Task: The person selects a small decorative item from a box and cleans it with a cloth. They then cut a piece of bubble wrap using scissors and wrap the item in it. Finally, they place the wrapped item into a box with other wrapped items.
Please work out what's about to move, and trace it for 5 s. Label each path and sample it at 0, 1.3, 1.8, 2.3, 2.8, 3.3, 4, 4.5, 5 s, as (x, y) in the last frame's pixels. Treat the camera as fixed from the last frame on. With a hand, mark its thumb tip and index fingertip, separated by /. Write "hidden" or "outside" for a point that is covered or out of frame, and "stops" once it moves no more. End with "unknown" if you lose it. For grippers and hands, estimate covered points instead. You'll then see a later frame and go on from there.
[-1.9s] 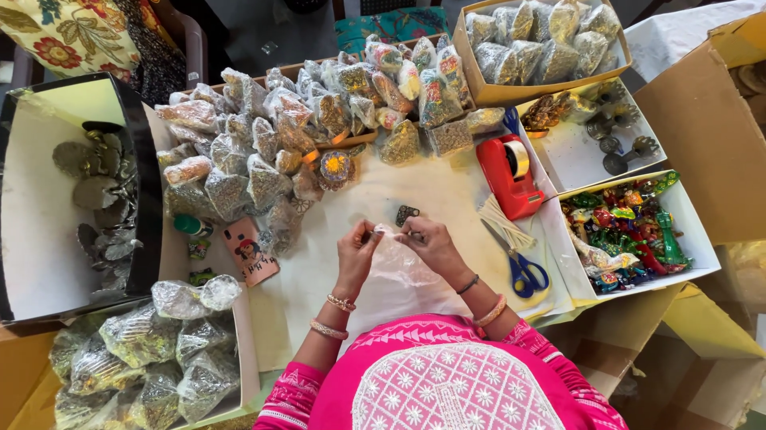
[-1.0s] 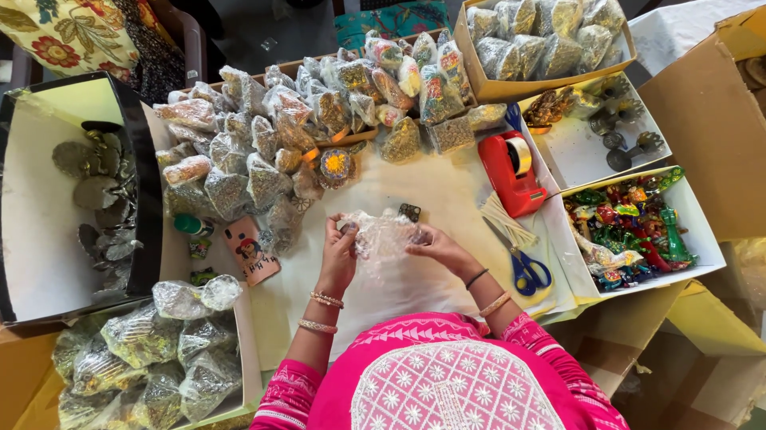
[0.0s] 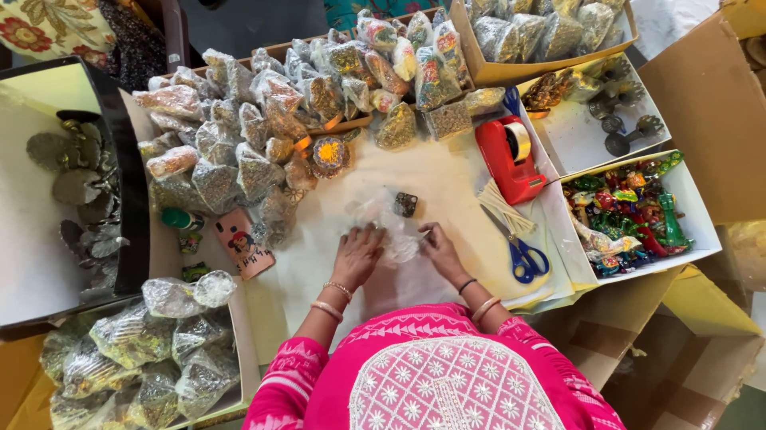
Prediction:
clear bubble wrap sheet: (385, 229) (359, 221) (357, 221) (352, 224) stops
blue-handled scissors: (517, 245) (515, 242) (460, 266) (412, 269) (395, 254) (391, 248) (384, 231) (383, 226) (444, 239)
left hand: (381, 248)/(385, 227) (379, 235)/(367, 211) (384, 242)/(366, 212) (382, 241)/(363, 210) (382, 243)/(361, 210) (384, 244)/(360, 210) (385, 245)/(360, 210) (385, 244)/(361, 211) (375, 244)/(365, 220)
right hand: (421, 242)/(421, 230) (521, 268)/(525, 248) (465, 286)/(471, 268) (413, 287)/(424, 284) (393, 271)/(413, 273) (388, 261)/(406, 267) (379, 243)/(397, 247) (380, 238)/(395, 239) (435, 254)/(446, 255)

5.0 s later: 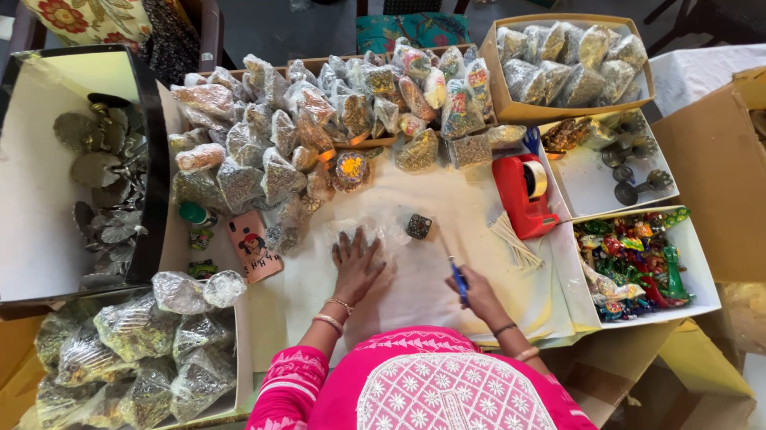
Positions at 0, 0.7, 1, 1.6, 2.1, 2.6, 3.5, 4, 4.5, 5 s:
clear bubble wrap sheet: (363, 239) (371, 255) (370, 257) (383, 245) (373, 255) (373, 246) (375, 247) (372, 247) stops
blue-handled scissors: (455, 269) (498, 271) (498, 271) (498, 271) (498, 271) (498, 271) (488, 278) (426, 299) (422, 306) (404, 295)
left hand: (385, 265)/(377, 240) (375, 282)/(365, 245) (373, 284)/(365, 246) (370, 244)/(367, 226) (368, 263)/(360, 261) (385, 274)/(377, 239) (384, 278)/(370, 238) stops
right hand: (444, 283)/(453, 284) (403, 256)/(394, 232) (445, 256)/(443, 251) (632, 400)/(641, 397) (664, 394)/(670, 394) (564, 300)/(567, 291) (487, 307)/(497, 275) (428, 317)/(425, 313) (430, 324)/(424, 323) (401, 308)/(407, 310)

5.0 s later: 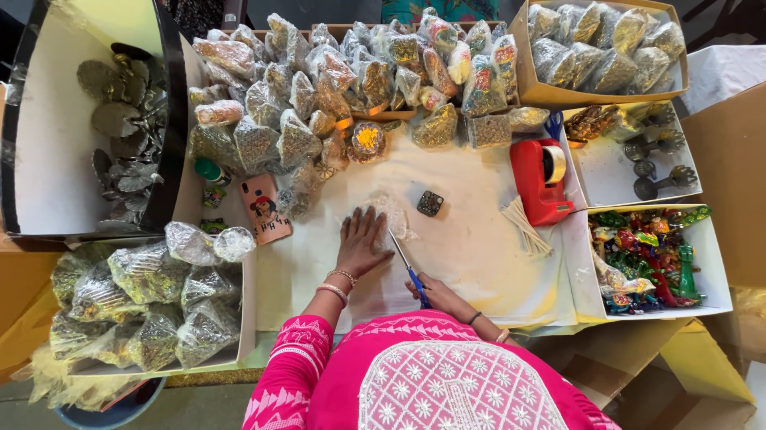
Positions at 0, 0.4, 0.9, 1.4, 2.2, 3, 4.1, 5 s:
blue-handled scissors: (412, 272) (410, 272) (411, 267) (409, 266) (412, 263) (416, 262) (412, 268) (407, 255)
right hand: (407, 286)/(413, 289) (406, 281)/(413, 289) (406, 283)/(406, 282) (404, 280)/(412, 284) (403, 271)/(414, 282) (407, 280)/(432, 268) (409, 278)/(413, 291) (403, 262)/(409, 276)

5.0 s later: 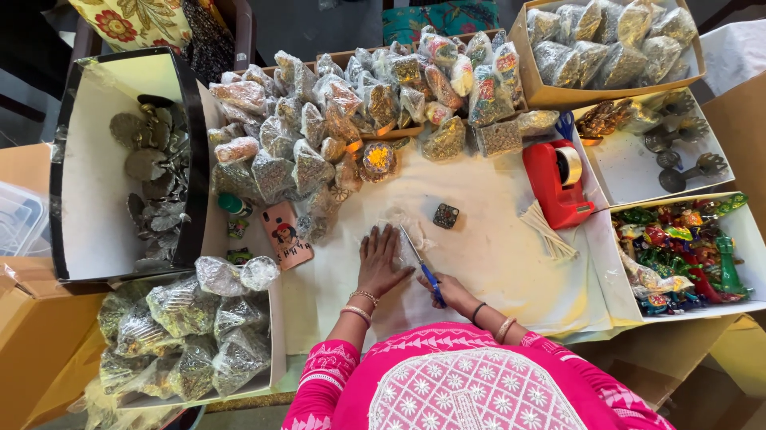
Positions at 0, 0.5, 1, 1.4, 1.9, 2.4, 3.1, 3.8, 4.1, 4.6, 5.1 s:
right hand: (419, 275)/(427, 288) (428, 281)/(437, 298) (424, 274)/(431, 289) (424, 273)/(434, 287) (423, 276)/(435, 286) (427, 283)/(432, 294) (419, 271)/(430, 284) (430, 285)/(437, 296) (432, 288)/(438, 298) (431, 284)/(432, 292) (417, 264)/(429, 279)

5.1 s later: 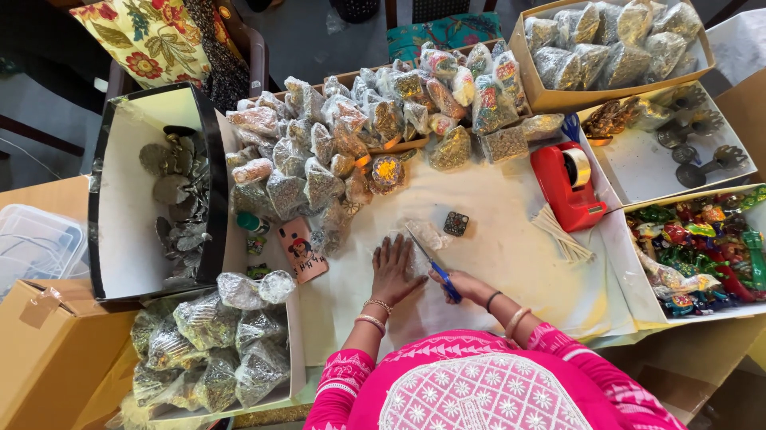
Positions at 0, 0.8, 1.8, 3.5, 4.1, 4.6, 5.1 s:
clear bubble wrap sheet: (403, 245) (405, 258) (395, 261) (401, 252) (406, 256) stops
blue-handled scissors: (434, 265) (519, 257) (528, 211) (525, 227) stops
small bubble wrap offcut: (432, 235) (473, 233) (498, 230) hidden hidden hidden hidden
left hand: (427, 279)/(408, 238) (415, 273)/(402, 239) (397, 313)/(397, 297) (392, 299)/(394, 284) (313, 266)/(298, 260) (312, 256)/(282, 256) (310, 249)/(283, 251)
right hand: (429, 271)/(443, 286) (509, 276)/(528, 277) (513, 243)/(521, 217) (757, 312)/(749, 305) (550, 265)/(548, 261) (527, 277)/(523, 273) (484, 284)/(483, 281)

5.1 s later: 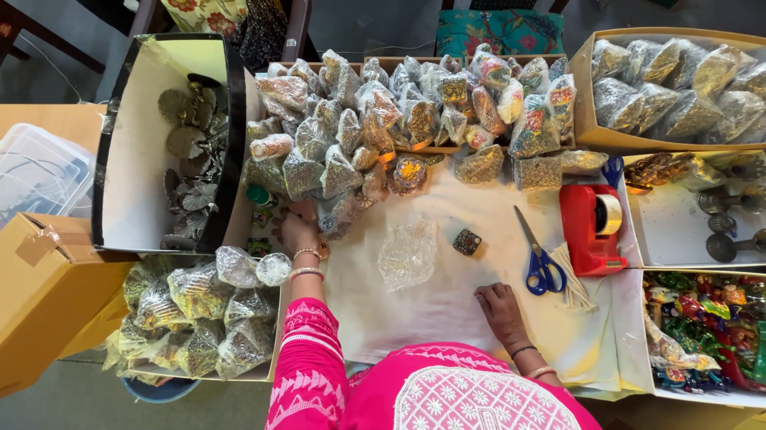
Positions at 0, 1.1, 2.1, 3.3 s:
left hand: (314, 216)/(287, 212) (312, 219)/(287, 209) (271, 231)/(268, 221) (308, 223)/(299, 202)

